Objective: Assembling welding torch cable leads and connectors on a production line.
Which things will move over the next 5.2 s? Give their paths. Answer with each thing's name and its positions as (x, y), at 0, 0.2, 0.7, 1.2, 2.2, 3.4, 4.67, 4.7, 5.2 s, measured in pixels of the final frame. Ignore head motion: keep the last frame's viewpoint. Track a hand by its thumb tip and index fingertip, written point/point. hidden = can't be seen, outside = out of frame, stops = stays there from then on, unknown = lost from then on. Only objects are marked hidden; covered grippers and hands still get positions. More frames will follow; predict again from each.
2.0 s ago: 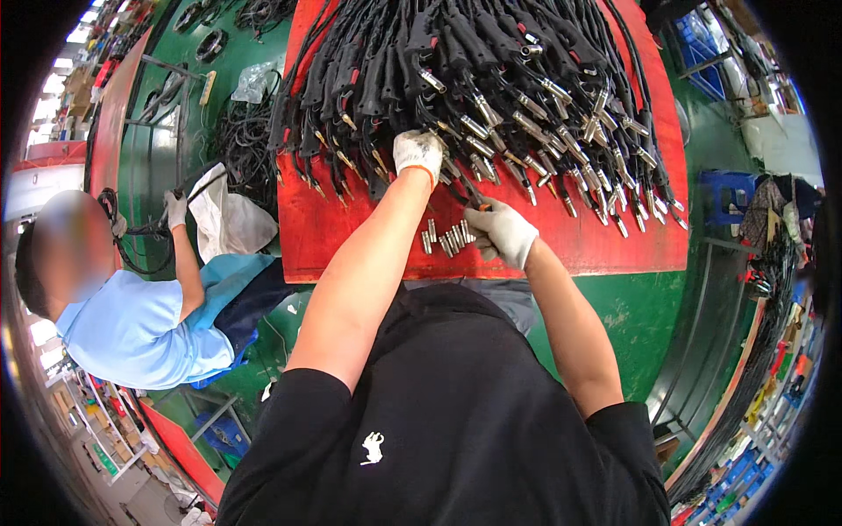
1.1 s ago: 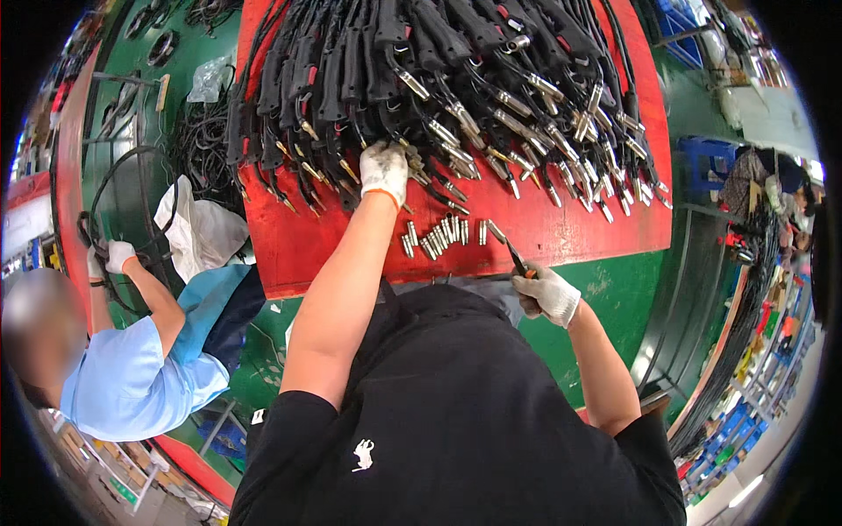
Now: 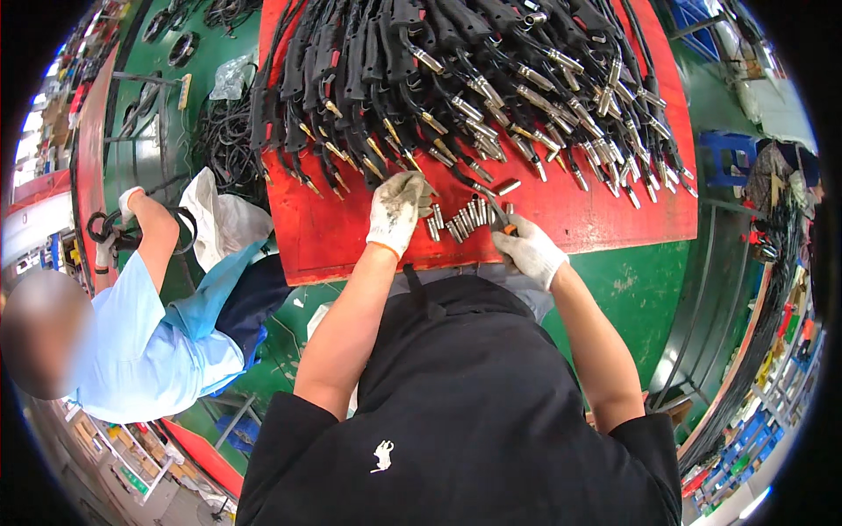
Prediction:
orange-handled pliers: (504, 221) (479, 201) (505, 207) (514, 214) (505, 200) (488, 206) (466, 185) (465, 185) (466, 178)
left hand: (422, 179)/(427, 177) (422, 187)/(427, 186) (450, 204)/(449, 189) (455, 213)/(449, 207) (459, 145)/(465, 156) (437, 174)/(440, 171) (430, 188)/(438, 187) (433, 187)/(440, 184) (431, 158)/(426, 152)
right hand: (498, 237)/(499, 234) (484, 216)/(491, 206) (506, 222)/(512, 212) (514, 229)/(518, 222) (501, 215)/(502, 218) (496, 223)/(499, 212) (465, 195)/(473, 186) (464, 195)/(472, 185) (464, 192)/(466, 192)

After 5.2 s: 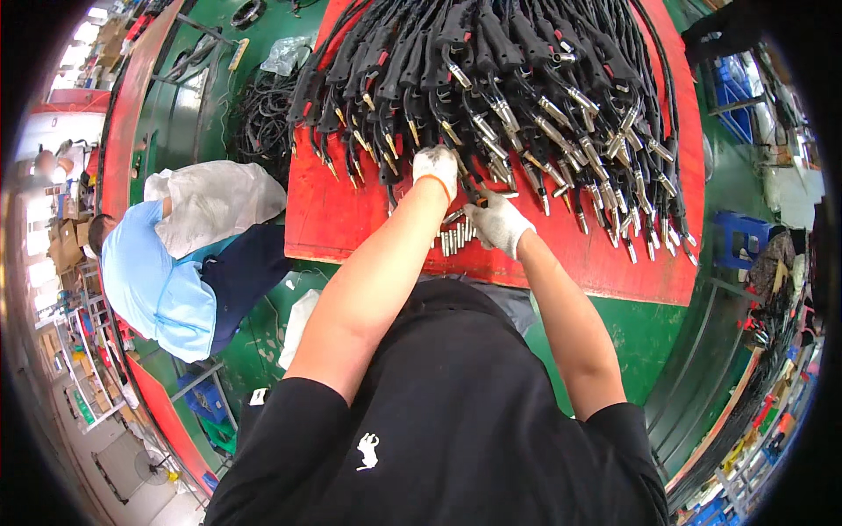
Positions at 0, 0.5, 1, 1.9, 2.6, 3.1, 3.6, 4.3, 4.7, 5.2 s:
orange-handled pliers: (475, 195) (532, 268) (505, 273) (441, 190) (435, 183) (448, 178) (501, 260) (499, 262) (520, 270) (555, 275)
silver torch nozzle: (462, 168) (521, 241) (519, 244) (519, 244) (519, 244) (519, 244) (519, 244) (519, 244) (519, 244) hidden
silver torch nozzle: hidden hidden hidden hidden hidden (438, 154) (481, 228) (476, 235) (498, 242) (530, 252)
bunch of silver nozzles: (455, 237) (455, 237) (455, 237) (455, 237) (455, 237) (455, 237) (455, 237) (455, 237) (455, 237) (473, 221)
left hand: (448, 170)/(445, 164) (435, 152)/(440, 156) (440, 226)/(443, 226) (390, 185)/(398, 185) (399, 136)/(394, 138) (405, 151)/(402, 144) (393, 147)/(394, 147) (410, 236)/(400, 213) (445, 243)/(415, 221) (494, 230)/(464, 202)
right hand: (470, 206)/(472, 208) (520, 280)/(521, 280) (502, 291)/(506, 289) (440, 200)/(448, 196) (431, 191)/(438, 190) (442, 188)/(449, 185) (495, 276)/(495, 274) (498, 275)/(505, 270) (519, 283)/(524, 278) (557, 289)/(559, 283)

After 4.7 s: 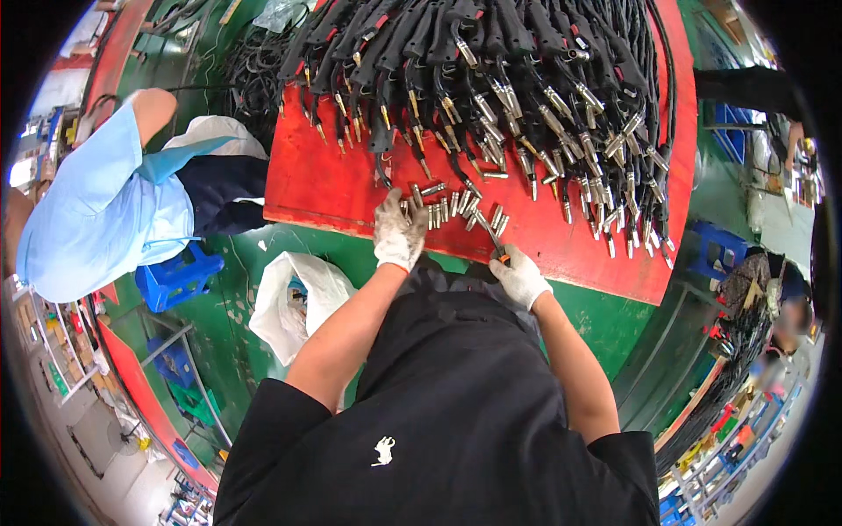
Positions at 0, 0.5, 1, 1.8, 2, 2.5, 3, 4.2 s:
orange-handled pliers: (500, 250) (535, 258) (531, 265) (527, 256) (529, 260) (521, 261) (522, 242) (522, 264)
silver torch nozzle: (482, 220) (512, 233) (505, 239) (506, 228) (507, 230) (504, 232) (501, 216) (507, 236)
bunch of silver nozzles: (441, 208) (460, 197) (438, 202) (450, 186) (452, 185) (450, 184) (342, 262) hidden
handful of silver nozzles: hidden hidden hidden hidden hidden hidden (422, 203) (440, 173)
left hand: (428, 215)/(400, 191) (478, 208)/(452, 176) (458, 207)/(449, 184) (474, 186)/(474, 181) (475, 186)/(472, 177) (470, 186)/(470, 178) (376, 249)/(369, 239) (441, 210)/(432, 164)
right hand: (498, 263)/(503, 258) (536, 272)/(537, 267) (533, 278)/(535, 271) (525, 271)/(529, 268) (526, 273)/(530, 270) (518, 275)/(522, 271) (521, 257)/(523, 255) (518, 279)/(524, 275)

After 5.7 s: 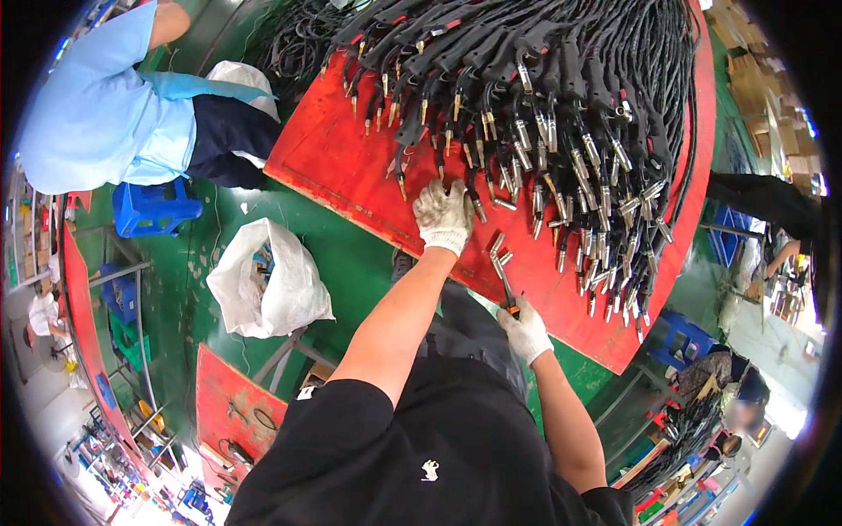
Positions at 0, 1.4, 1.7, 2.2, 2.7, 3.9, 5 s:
orange-handled pliers: (510, 297) (507, 293) (505, 281) (495, 293) (515, 326) (497, 294) (529, 312)
silver torch nozzle: (499, 267) (496, 259) (492, 250) (485, 259) (515, 295) hidden hidden
handful of silver nozzles: (447, 196) (407, 204) (246, 281) hidden hidden hidden hidden
few silver nozzles: (501, 250) (501, 250) (501, 250) (501, 250) (501, 246) (362, 263) hidden
left hand: (469, 202)/(459, 184) (418, 207)/(412, 203) (260, 275)/(251, 267) (424, 229)/(414, 202) (502, 266)/(511, 245) (368, 250)/(375, 254) (500, 214)/(499, 202)
right hand: (504, 313)/(509, 309) (496, 303)/(500, 300) (496, 294)/(501, 290) (489, 308)/(494, 303) (507, 336)/(508, 335) (495, 313)/(498, 302) (522, 327)/(525, 316)

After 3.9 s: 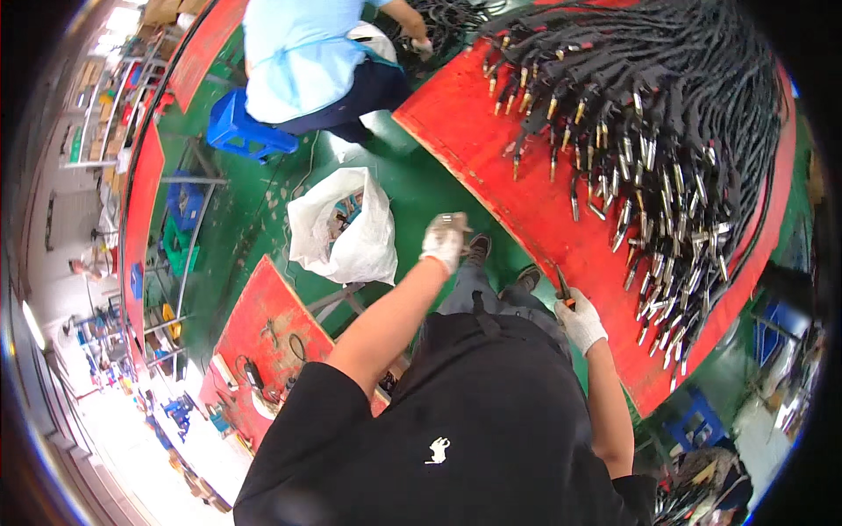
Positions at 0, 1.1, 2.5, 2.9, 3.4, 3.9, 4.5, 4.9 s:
orange-handled pliers: (564, 289) (586, 317) (565, 242) (565, 243) (561, 237) (560, 235) (575, 303) (552, 264)
silver torch nozzle: (575, 209) hidden (564, 205) (564, 206) (555, 201) (557, 207) (577, 271) (547, 232)
black welding torch: (574, 183) (564, 179) (564, 177) (566, 177) (551, 175) (561, 177) (571, 180) (569, 179)
left hand: (461, 214)/(464, 221) (584, 218)/(584, 208) (556, 184)/(556, 182) (561, 178)/(560, 185) (558, 181)/(548, 186) (562, 171)/(562, 182) (563, 170)/(565, 181) (544, 182)/(535, 187)
right hand: (559, 306)/(562, 298) (577, 327)/(581, 321) (563, 255)/(569, 253) (564, 255)/(572, 251) (564, 253)/(569, 248) (558, 247)/(562, 244) (565, 310)/(566, 309) (550, 278)/(552, 273)

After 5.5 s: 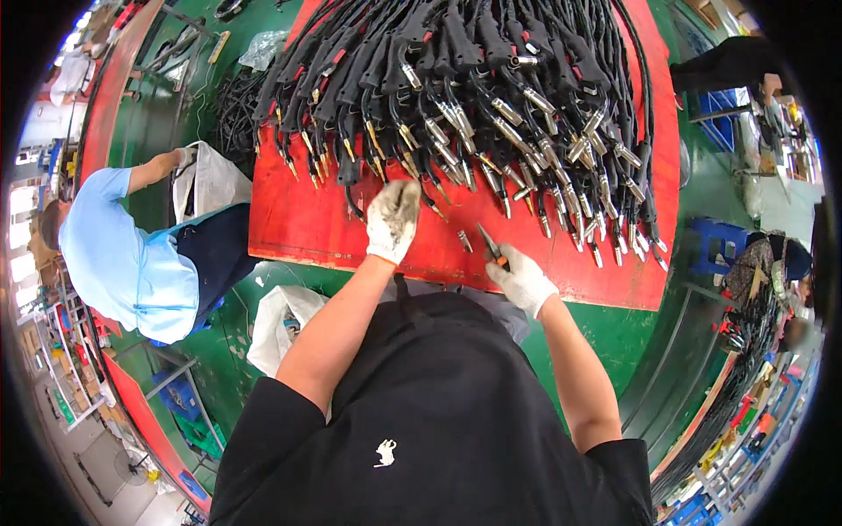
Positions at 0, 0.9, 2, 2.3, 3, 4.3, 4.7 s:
orange-handled pliers: (495, 251) (478, 194) (513, 275) (513, 282) (477, 170) (469, 164) (522, 272)
silver torch nozzle: hidden (451, 158) (498, 243) (495, 232) stops
silver torch nozzle: hidden hidden hidden hidden (460, 132) (442, 123) (507, 236)
left hand: (415, 186)/(414, 190) (432, 129)/(431, 142) (419, 123)/(430, 132) (424, 131)/(433, 138) (436, 93)/(433, 105) (434, 94)/(438, 109) (422, 90)/(429, 105)
right hand: (494, 267)/(499, 259) (477, 213)/(484, 206) (509, 291)/(508, 291) (510, 301)/(513, 300) (470, 188)/(477, 179) (463, 170)/(474, 179) (514, 285)/(514, 290)

